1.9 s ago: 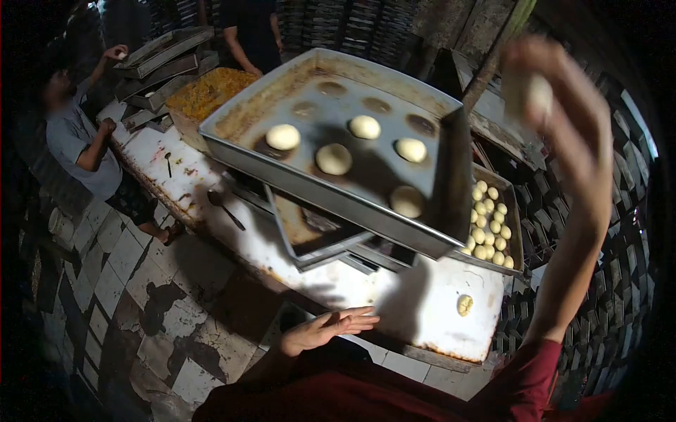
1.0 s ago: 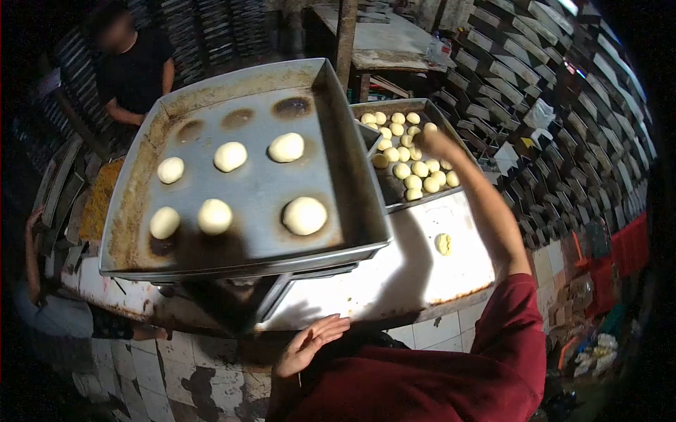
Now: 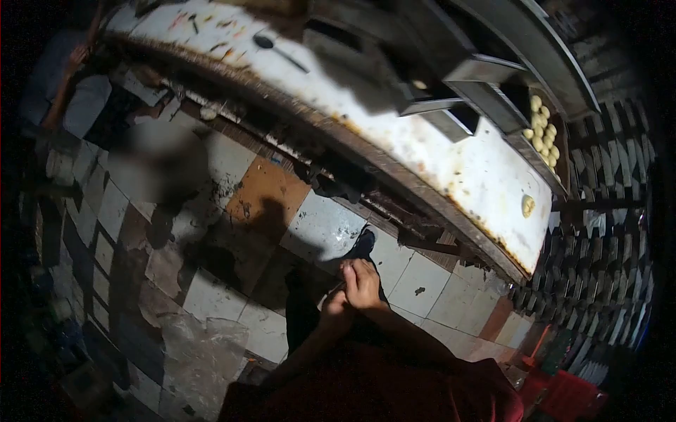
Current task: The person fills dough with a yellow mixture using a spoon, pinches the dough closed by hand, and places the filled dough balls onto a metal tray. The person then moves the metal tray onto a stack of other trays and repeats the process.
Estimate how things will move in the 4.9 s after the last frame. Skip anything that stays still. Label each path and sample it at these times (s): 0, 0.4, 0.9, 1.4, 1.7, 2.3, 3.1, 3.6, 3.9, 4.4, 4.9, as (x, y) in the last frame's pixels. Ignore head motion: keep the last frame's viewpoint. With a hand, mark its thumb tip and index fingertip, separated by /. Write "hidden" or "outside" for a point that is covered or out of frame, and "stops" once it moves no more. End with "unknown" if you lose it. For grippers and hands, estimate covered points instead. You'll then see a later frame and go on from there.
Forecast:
pale dough ball: (413, 251) (308, 306) (318, 308) (317, 322) (315, 310) (302, 315) (286, 309) (253, 284) (197, 178) (224, 45) (200, 8)
large metal spoon: (278, 52) (278, 52) (278, 52) (278, 52) (278, 52) (278, 52) (278, 52) (278, 52) (273, 48) (238, 18) hidden
left hand: (352, 300)/(355, 293) (310, 307)/(314, 300) (325, 307)/(320, 304) (319, 327)/(317, 322) (316, 308)/(314, 307) (307, 316)/(305, 312) (288, 313)/(286, 308) (260, 283)/(265, 268) (195, 183)/(205, 166) (226, 47)/(232, 37) (197, 2)/(213, 5)
right hand: (347, 267)/(348, 266) (336, 262)/(339, 270) (340, 190)/(353, 182) (312, 155)/(321, 140) (362, 189)/(361, 186) (411, 183)/(407, 180) (348, 291)/(358, 281) (225, 234)/(233, 233) (268, 62)/(270, 56) (229, 5)/outside outside

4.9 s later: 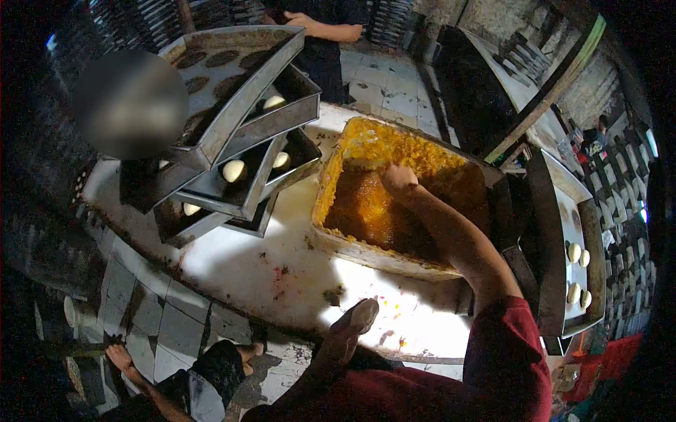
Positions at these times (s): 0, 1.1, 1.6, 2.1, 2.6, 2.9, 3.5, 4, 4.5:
pale dough ball: (363, 314) (417, 347) (442, 413) outside outside (531, 416) (558, 382) (566, 359) (570, 356)
left hand: (358, 309)/(363, 295) (409, 367)/(406, 330) (438, 419)/(432, 396) outside outside/(502, 417) (531, 408)/(535, 405) (556, 381)/(559, 373) (567, 356)/(568, 346) (571, 357)/(574, 347)
right hand: (386, 184)/(387, 178) (446, 325)/(443, 321) (446, 402)/(437, 401) outside outside outside (559, 387)/(563, 382) (569, 360)/(569, 356) (572, 356)/(572, 353)

